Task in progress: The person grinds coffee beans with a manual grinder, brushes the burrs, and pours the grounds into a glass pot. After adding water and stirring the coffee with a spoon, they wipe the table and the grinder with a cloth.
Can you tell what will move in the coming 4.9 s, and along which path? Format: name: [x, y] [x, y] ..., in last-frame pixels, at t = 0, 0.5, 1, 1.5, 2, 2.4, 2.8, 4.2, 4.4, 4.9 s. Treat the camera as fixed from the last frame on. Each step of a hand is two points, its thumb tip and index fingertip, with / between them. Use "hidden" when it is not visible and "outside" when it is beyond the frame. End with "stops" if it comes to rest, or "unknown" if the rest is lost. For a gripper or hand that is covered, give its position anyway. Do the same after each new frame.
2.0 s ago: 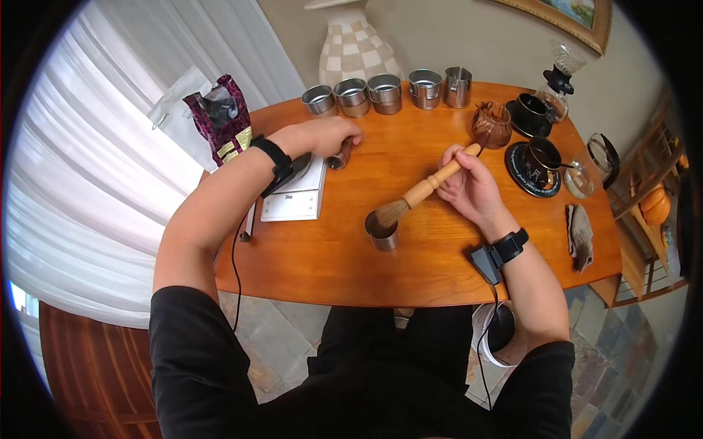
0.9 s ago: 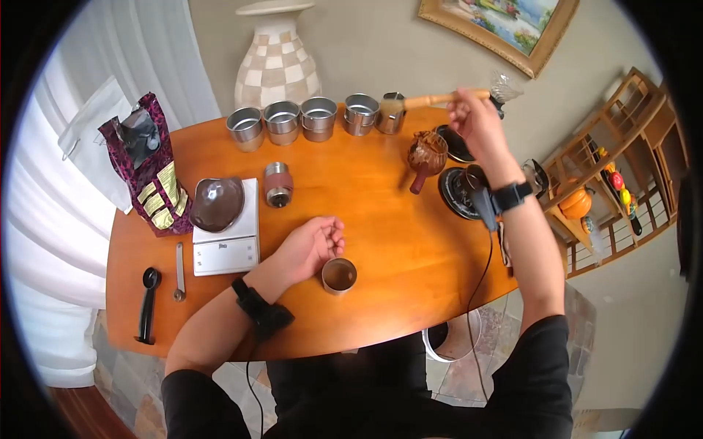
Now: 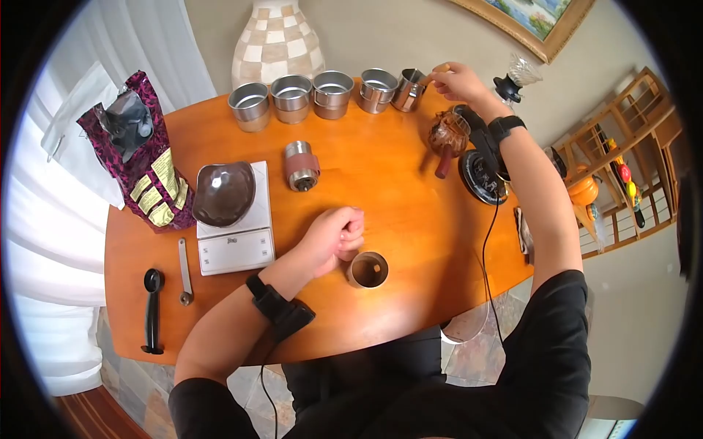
steel grinder catch cup: [368, 271] [368, 271] [368, 271] [368, 271] [368, 271] [368, 271] [389, 272] [436, 216] stops
glass pot with wooden handle: [448, 134] [448, 134] [449, 133] [401, 149] [384, 159] [381, 164] [375, 166] [397, 250] stops
left hand: [358, 212]/[347, 227] [358, 211]/[346, 226] [360, 212]/[346, 227] [356, 202]/[365, 216] [355, 196]/[372, 204] [344, 196]/[357, 201] [352, 202]/[368, 199] [388, 291]/[405, 294] [388, 286]/[406, 295] [387, 285]/[407, 298]
right hand: [433, 73]/[434, 76] [425, 164]/[428, 154] [435, 163]/[436, 163] [384, 190]/[377, 188] [403, 254]/[393, 228] [384, 296]/[363, 255] [393, 290]/[368, 259] [447, 236]/[443, 167] [445, 236]/[448, 164] [434, 232]/[455, 164]

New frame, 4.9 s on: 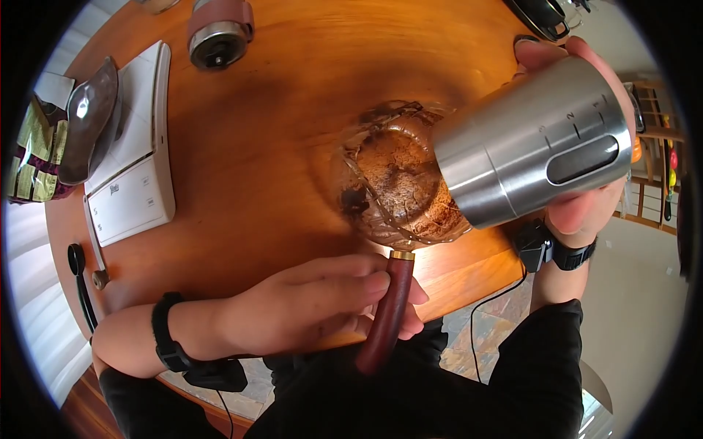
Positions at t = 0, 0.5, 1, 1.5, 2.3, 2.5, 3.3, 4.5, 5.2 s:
steel grinder catch cup: [532, 145] [509, 148] [511, 154] [506, 148] [548, 78] [536, 105] [514, 147] [505, 131] [516, 126]
right hand: [573, 216]/[561, 28] [537, 277]/[553, 53] [529, 280]/[578, 66] [532, 276]/[575, 54] [590, 58]/[500, 19] [639, 133]/[516, 12] [563, 290]/[563, 37] [566, 218]/[535, 22] [578, 204]/[541, 19]

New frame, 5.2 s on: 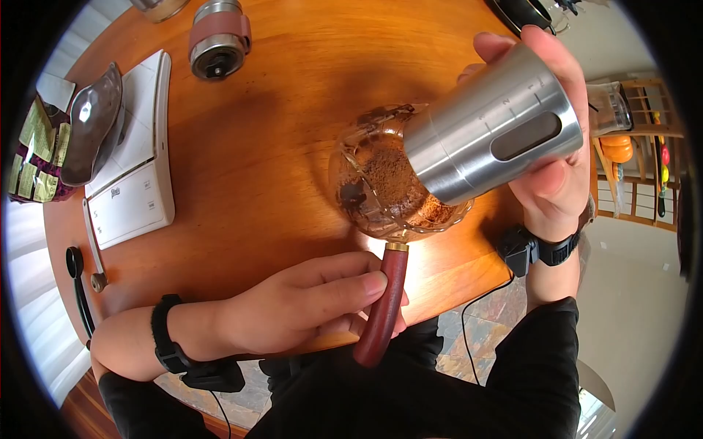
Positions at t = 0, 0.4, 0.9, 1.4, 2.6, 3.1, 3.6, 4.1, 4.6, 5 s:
steel grinder body with brown sleeve: [220, 37] [220, 37] [220, 37] [220, 37] [220, 37] [220, 37] [220, 37] [195, 45] [177, 53] [175, 50]
steel grinder catch cup: [492, 127] [474, 126] [527, 75] [491, 79] [246, 41] [186, 118] [173, 123] stops
glass pot with wooden handle: [398, 172] [401, 171] [406, 172] [404, 174] [385, 189] [391, 188] [396, 184] [396, 186] [396, 188] [402, 184]
right hand: [549, 192]/[517, 25] [528, 190]/[500, 21] [574, 79]/[479, 14] [561, 57]/[469, 27] [222, 85]/[186, 30] [176, 143]/[124, 119] [221, 91]/[146, 57] [219, 50]/[170, 31] [202, 49]/[167, 30] [239, 40]/[201, 11]

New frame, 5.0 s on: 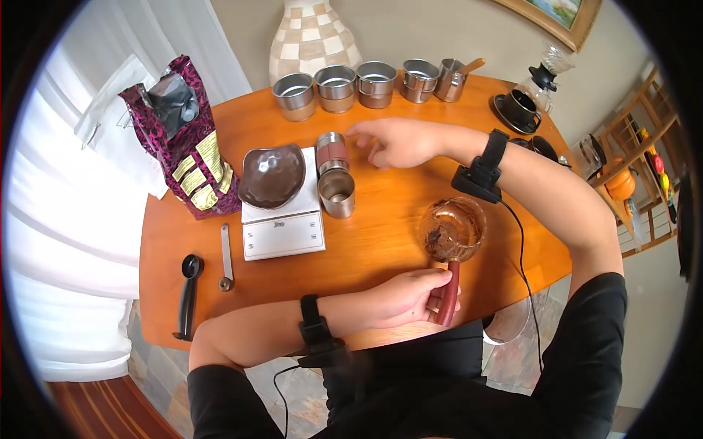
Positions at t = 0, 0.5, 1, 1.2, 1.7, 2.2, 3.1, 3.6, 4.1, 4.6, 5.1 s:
glass pot with wooden handle: [453, 229] [452, 230] [452, 229] [452, 229] [452, 229] [452, 229] [457, 230] [468, 232] [468, 230] [460, 228] [454, 230]
glass water carafe with black rim: [588, 155] [588, 155] [588, 155] [588, 155] [588, 155] [588, 155] [588, 155] [588, 155] [588, 155] [583, 162] [619, 182]
left hand: [446, 273]/[457, 284] [445, 273]/[457, 285] [445, 271]/[456, 285] [445, 271]/[457, 287] [447, 271]/[458, 286] [447, 271]/[459, 286] [447, 274]/[458, 289] [451, 275]/[463, 286] [450, 276]/[461, 285] [445, 278]/[456, 288] [450, 287]/[462, 285]
right hand: [379, 160]/[351, 135] [361, 152]/[372, 158] [349, 146]/[367, 150] [353, 148]/[362, 149] [362, 152]/[358, 150] [353, 164]/[346, 159] [512, 196]/[507, 197] [559, 271]/[554, 263] [591, 188]/[591, 184] [574, 158]/[584, 155] [610, 194]/[620, 162]

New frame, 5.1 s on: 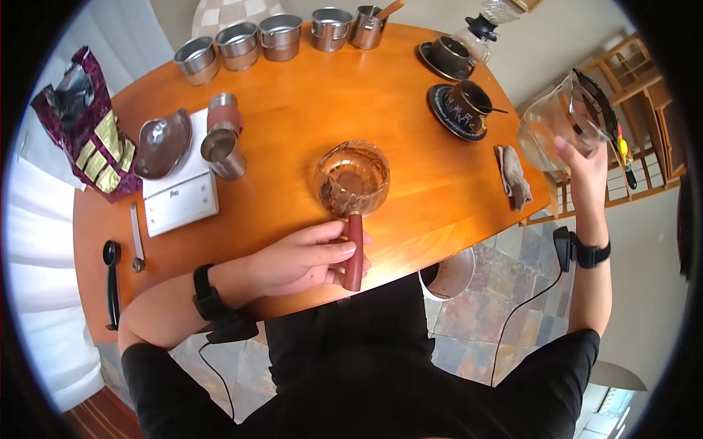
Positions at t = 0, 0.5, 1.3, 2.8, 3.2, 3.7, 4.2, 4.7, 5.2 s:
glass pot with wooden handle: [350, 179] [345, 192] [343, 192] [342, 192] [345, 193] [354, 193] [349, 193] [345, 193] [351, 186]
glass water carafe with black rim: [567, 124] [428, 139] [397, 147] [396, 140] [435, 110] [570, 141] [531, 122] [521, 113] [521, 113]
left hand: [349, 245]/[368, 242] [355, 266]/[369, 264] [357, 261]/[366, 267] [358, 262]/[367, 268] [358, 269]/[372, 267] [361, 268]/[370, 266] [357, 265]/[369, 264] [359, 266]/[353, 277] [356, 265]/[375, 270]
right hand: [555, 138]/[569, 105] [425, 179]/[444, 93] [412, 157]/[411, 101] [409, 155]/[415, 90] [430, 157]/[448, 88] [574, 141]/[571, 128] [527, 118]/[527, 117] [533, 128]/[535, 127] [399, 251]/[385, 230]

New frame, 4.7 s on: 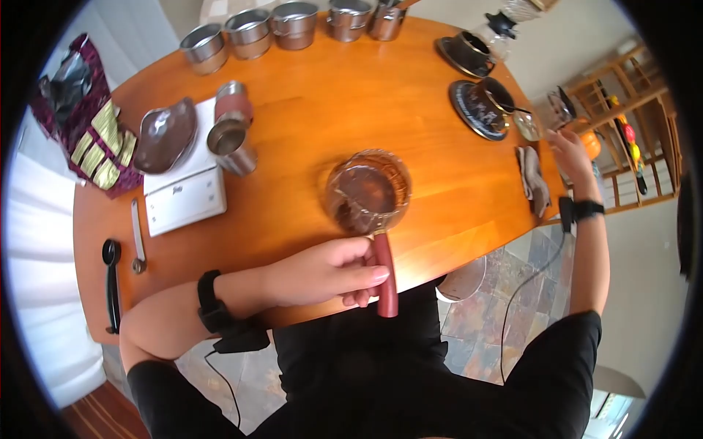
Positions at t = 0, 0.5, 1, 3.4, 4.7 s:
glass pot with wooden handle: [368, 192] [374, 185] [363, 164] [359, 178] [362, 181]
left hand: [383, 273]/[375, 285] [380, 272]/[398, 277] [379, 272]/[389, 284] unknown
right hand: [553, 130]/[555, 128] [425, 257]/[409, 234] [458, 106]/[418, 120] [442, 112]/[405, 124] [465, 121]/[415, 126]

